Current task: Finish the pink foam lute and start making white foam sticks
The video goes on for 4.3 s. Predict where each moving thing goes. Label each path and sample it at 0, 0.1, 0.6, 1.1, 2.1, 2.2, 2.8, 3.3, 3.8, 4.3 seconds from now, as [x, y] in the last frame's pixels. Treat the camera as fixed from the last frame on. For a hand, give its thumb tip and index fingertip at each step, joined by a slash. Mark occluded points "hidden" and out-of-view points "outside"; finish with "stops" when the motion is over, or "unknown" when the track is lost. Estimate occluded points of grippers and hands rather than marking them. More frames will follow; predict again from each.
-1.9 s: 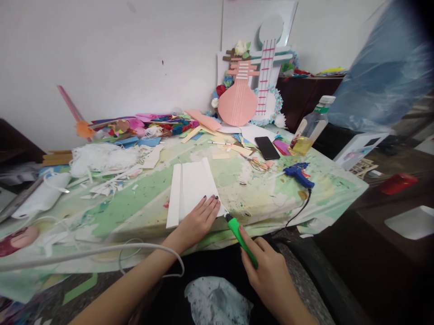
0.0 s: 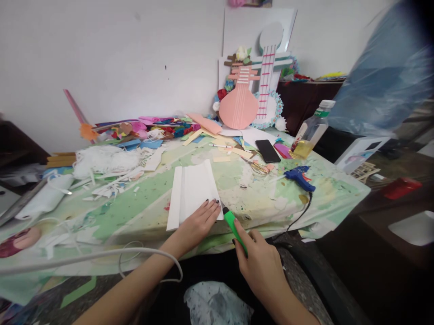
green-handled knife: [231, 223] [230, 221] [234, 225] [233, 225] [233, 219] [232, 218] [230, 211] stops
left hand: [211, 220]/[222, 209] [211, 220]/[221, 209] [214, 212]/[223, 207] [213, 197]/[219, 189] [206, 200]/[219, 188] [205, 200]/[219, 188] [209, 199]/[218, 186] [208, 199]/[218, 187] [208, 194]/[218, 185] [207, 194]/[219, 187]
right hand: [239, 241]/[234, 221] [238, 238]/[232, 219] [240, 243]/[236, 223] [244, 252]/[238, 229] [241, 242]/[234, 221] [241, 241]/[234, 220] [237, 232]/[231, 213] [236, 230]/[231, 212] [236, 233]/[231, 214] [235, 234]/[230, 214]

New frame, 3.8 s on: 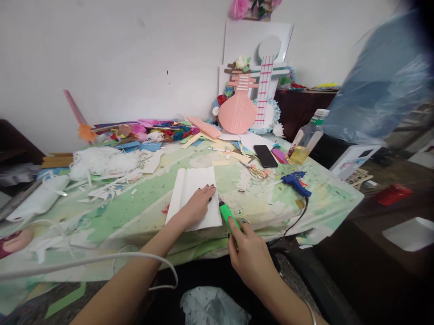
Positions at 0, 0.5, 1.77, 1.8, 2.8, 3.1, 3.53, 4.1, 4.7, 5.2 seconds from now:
green-handled knife: [227, 215] [227, 216] [225, 210] [225, 211] [224, 205] [226, 206] [227, 205] [225, 202] [225, 200] [225, 199]
left hand: [206, 198]/[217, 189] [206, 198]/[217, 190] [212, 190]/[218, 183] stops
right hand: [234, 237]/[229, 218] [233, 238]/[228, 218] [230, 229]/[226, 212] [231, 229]/[226, 212] [230, 220]/[226, 204] [231, 222]/[227, 206] [231, 220]/[227, 205] [230, 218]/[227, 202] [230, 215]/[227, 201] [230, 213]/[227, 200]

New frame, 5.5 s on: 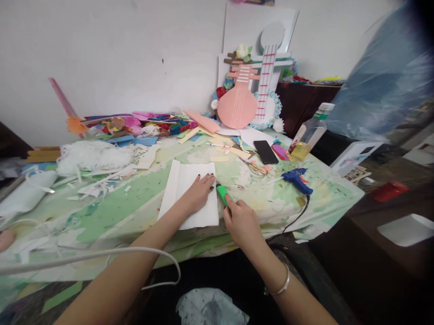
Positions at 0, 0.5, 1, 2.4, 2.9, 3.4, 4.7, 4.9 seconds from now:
green-handled knife: [222, 193] [222, 191] [221, 189] [246, 180] [251, 187] [245, 179] [232, 153] [232, 153]
white folded sheet: [190, 192] [190, 193] [190, 193] [191, 196] [192, 198] [188, 159] [184, 153] [184, 148]
left hand: [210, 187]/[216, 178] [211, 188]/[216, 178] [210, 188]/[216, 178] [188, 176]/[170, 171] [188, 185]/[185, 177] [184, 149]/[189, 146] [178, 138]/[180, 141] [177, 136]/[181, 136]
right hand: [228, 208]/[225, 195] [225, 206]/[224, 193] [225, 205]/[224, 191] [260, 205]/[252, 193] unknown

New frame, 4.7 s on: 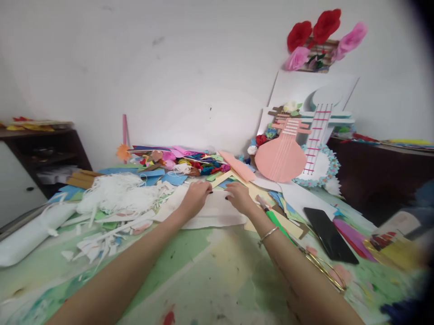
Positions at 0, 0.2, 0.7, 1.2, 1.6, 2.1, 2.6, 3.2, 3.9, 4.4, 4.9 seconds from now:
white folded sheet: [212, 209] [214, 208] [211, 214] [214, 214] stops
left hand: [209, 190]/[211, 193] [211, 194]/[215, 193] [206, 237]/[207, 241] [197, 235]/[198, 239] [199, 235]/[201, 235] [194, 235]/[212, 239] [202, 243]/[214, 245] [207, 241]/[205, 245] [195, 235]/[190, 240] [196, 232]/[189, 238] [191, 233]/[193, 234]
right hand: [231, 196]/[224, 191] [237, 194]/[231, 195] [242, 239]/[232, 241] [254, 236]/[243, 238] [256, 238]/[250, 237] [254, 239]/[237, 236] [242, 243]/[231, 247] [240, 239]/[233, 243] [253, 240]/[246, 241] [254, 240]/[248, 238] [255, 238]/[248, 239]

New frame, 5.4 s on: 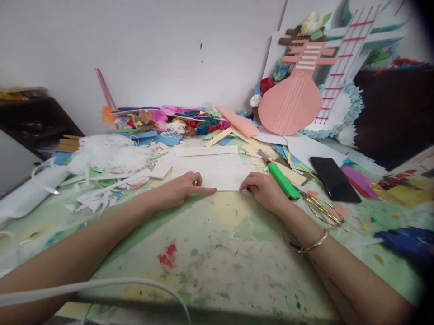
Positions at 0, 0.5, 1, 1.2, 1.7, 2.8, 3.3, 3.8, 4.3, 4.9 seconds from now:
left hand: [192, 192]/[213, 192] [191, 190]/[216, 192] [196, 193]/[216, 193] [207, 192]/[214, 194] [208, 191]/[209, 194] [205, 184]/[201, 188] [200, 184]/[194, 187] [186, 184]/[189, 187] [190, 187]/[196, 194] [197, 189]/[196, 192]
right hand: [253, 187]/[239, 192] [255, 189]/[236, 190] [249, 190]/[235, 192] [243, 188]/[237, 193] [246, 188]/[238, 190] [250, 188]/[241, 187] [255, 188]/[246, 188] [258, 185]/[250, 187] [254, 186]/[246, 191] [253, 186]/[247, 188]

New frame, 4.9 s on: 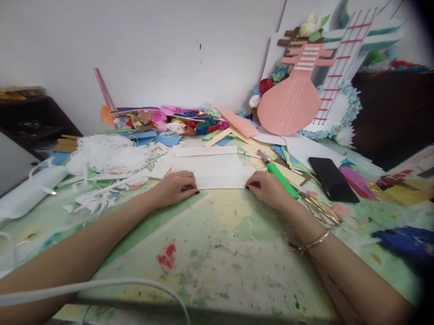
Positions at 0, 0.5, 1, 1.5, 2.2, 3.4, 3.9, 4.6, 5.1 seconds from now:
left hand: [196, 189]/[196, 192] [196, 186]/[196, 190] [191, 183]/[193, 188] [193, 182]/[187, 185] [187, 182]/[181, 187] [197, 186]/[196, 190] [195, 181]/[193, 186] [190, 180]/[189, 182] [190, 182]/[209, 183]

